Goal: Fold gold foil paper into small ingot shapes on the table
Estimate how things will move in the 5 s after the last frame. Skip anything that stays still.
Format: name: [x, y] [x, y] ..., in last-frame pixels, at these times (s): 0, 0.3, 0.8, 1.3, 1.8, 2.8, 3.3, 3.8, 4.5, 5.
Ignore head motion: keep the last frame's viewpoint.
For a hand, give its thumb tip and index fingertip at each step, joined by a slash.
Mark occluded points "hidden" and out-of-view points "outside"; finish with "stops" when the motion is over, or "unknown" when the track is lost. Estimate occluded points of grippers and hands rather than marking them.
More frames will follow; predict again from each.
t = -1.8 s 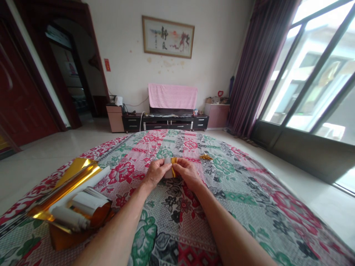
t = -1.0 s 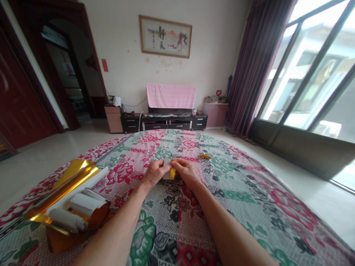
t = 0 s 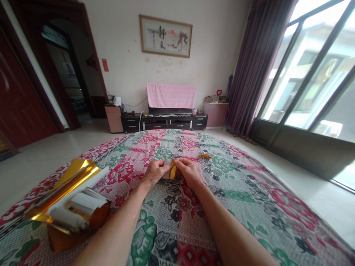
small gold foil paper with white backing: [170, 169] [169, 171] [168, 172] [171, 163] [172, 158] [168, 170] [169, 170] [172, 171] stops
left hand: [174, 165]/[173, 165] [171, 164]/[172, 165] [169, 164]/[170, 166] [165, 157]/[169, 160] [172, 164]/[172, 164] [161, 162]/[163, 160] [167, 167]/[169, 160] [167, 169]/[172, 168] [170, 176]/[173, 176] [170, 175]/[173, 175]
right hand: [175, 161]/[173, 164] [174, 162]/[173, 167] [173, 163]/[172, 168] [178, 158]/[176, 160] [180, 156]/[179, 156] [174, 165]/[172, 168] [176, 164]/[173, 167] [179, 166]/[176, 168] [179, 167]/[179, 166] [178, 168]/[177, 170]

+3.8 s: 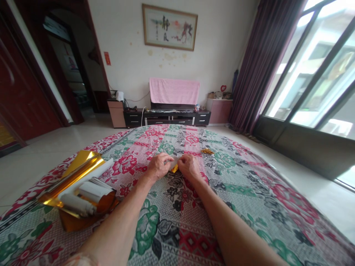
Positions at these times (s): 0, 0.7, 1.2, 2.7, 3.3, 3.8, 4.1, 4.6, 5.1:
left hand: [169, 162]/[175, 162] [173, 169]/[175, 170] stops
right hand: [181, 161]/[178, 162] [182, 161]/[181, 160] [180, 162]/[180, 164] [179, 166]/[179, 161] [181, 173]/[176, 174] [178, 170]/[174, 171] [178, 169]/[176, 172] stops

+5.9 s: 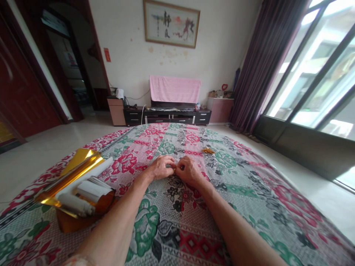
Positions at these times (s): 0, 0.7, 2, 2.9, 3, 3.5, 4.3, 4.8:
right hand: [179, 168]/[178, 171] [179, 168]/[178, 171] [180, 167]/[179, 168] [182, 163]/[178, 165] [181, 163]/[179, 165] [182, 165]/[179, 164] [182, 165]/[179, 163] [181, 169]/[176, 168]

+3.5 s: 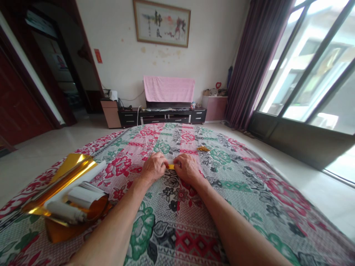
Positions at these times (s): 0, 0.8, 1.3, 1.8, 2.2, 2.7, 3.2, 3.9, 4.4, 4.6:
left hand: [163, 165]/[167, 166] [166, 163]/[167, 166] [169, 166]/[168, 166] [167, 166]/[167, 165] [165, 164]/[168, 164] [163, 168]/[168, 164] [166, 167]/[171, 169] [169, 170]/[170, 171] stops
right hand: [177, 165]/[174, 164] [177, 165]/[174, 163] [176, 168]/[172, 168] [172, 172]/[169, 173] [173, 172]/[171, 173] [174, 171]/[173, 173] [174, 170]/[173, 173] [181, 170]/[174, 172] stops

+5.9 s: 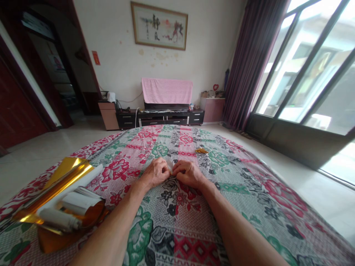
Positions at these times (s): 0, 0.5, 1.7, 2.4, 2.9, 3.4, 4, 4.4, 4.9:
right hand: [178, 174]/[172, 177] [178, 175]/[170, 177] [177, 174]/[170, 177] [178, 171]/[171, 173] [178, 171]/[169, 173] [172, 172]/[169, 173] [169, 172]/[167, 175] [171, 170]/[170, 174] [171, 170]/[169, 173]

